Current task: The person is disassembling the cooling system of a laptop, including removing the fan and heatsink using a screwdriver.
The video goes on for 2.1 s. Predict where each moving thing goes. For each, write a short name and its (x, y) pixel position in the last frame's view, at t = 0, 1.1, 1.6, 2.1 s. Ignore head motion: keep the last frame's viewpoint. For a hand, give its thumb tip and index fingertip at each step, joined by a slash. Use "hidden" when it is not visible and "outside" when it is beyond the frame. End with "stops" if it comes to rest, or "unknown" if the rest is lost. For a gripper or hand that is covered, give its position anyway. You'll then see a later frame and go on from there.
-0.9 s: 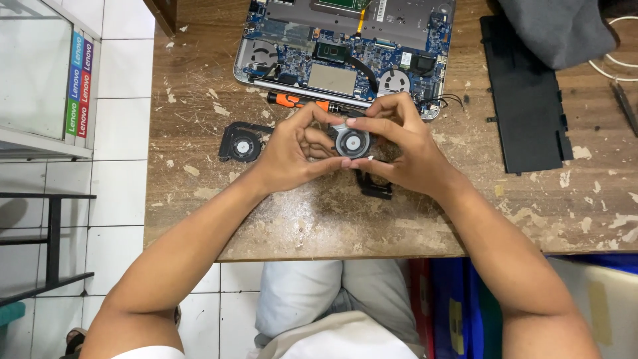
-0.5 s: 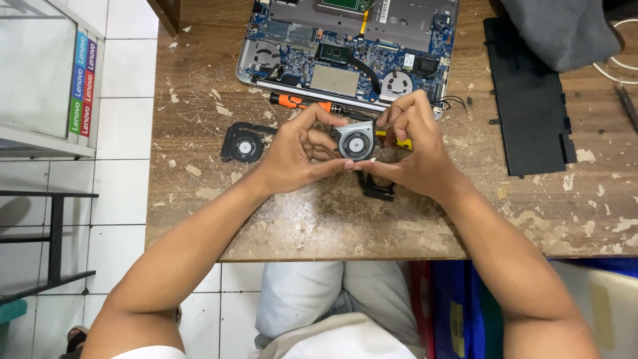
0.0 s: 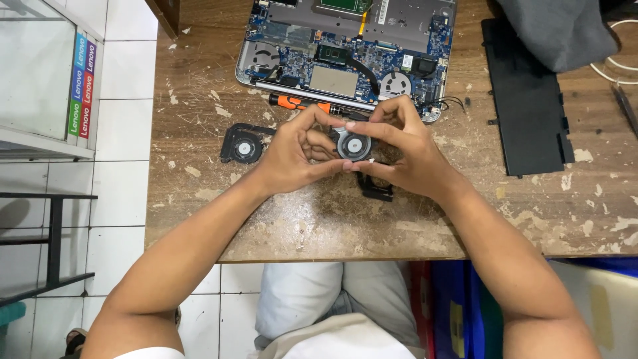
right hand: (354, 163)/(352, 125) (354, 165)/(350, 125) (356, 165)/(397, 146) (355, 167)/(350, 130)

